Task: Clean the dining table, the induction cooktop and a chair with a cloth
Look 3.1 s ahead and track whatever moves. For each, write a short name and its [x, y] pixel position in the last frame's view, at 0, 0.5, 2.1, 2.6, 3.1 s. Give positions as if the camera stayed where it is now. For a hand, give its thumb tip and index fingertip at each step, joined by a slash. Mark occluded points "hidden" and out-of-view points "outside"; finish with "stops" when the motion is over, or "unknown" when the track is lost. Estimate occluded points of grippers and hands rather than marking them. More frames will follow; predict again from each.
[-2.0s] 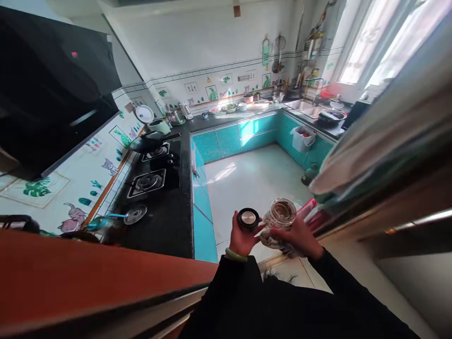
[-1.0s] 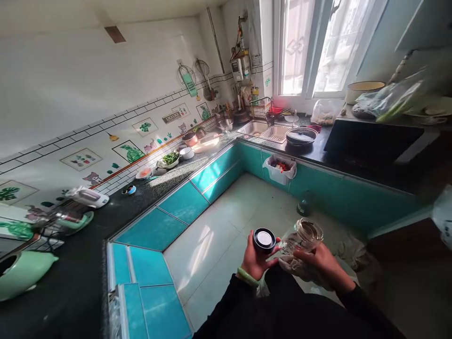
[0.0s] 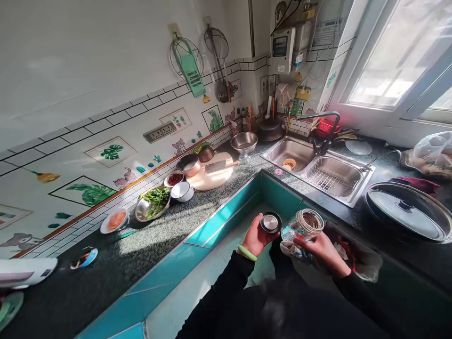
clear glass jar: [305, 226] hidden [257, 137] stops
round black jar lid: [270, 223] [252, 167] [250, 151] [251, 146] [252, 140]
grey cleaning cloth: [291, 248] hidden [256, 147] [265, 148] [270, 150]
left hand: [260, 213]/[272, 216] [248, 164]/[251, 166] [248, 150]/[248, 151] unknown

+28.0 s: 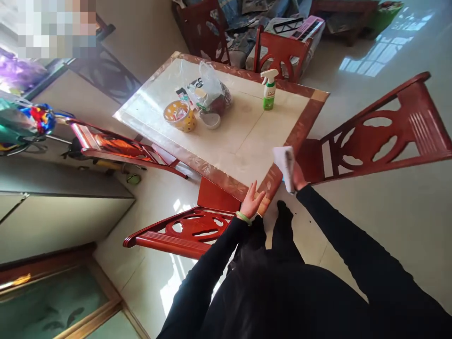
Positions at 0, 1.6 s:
left hand: [264, 192]/[257, 180] [257, 178]/[247, 160]

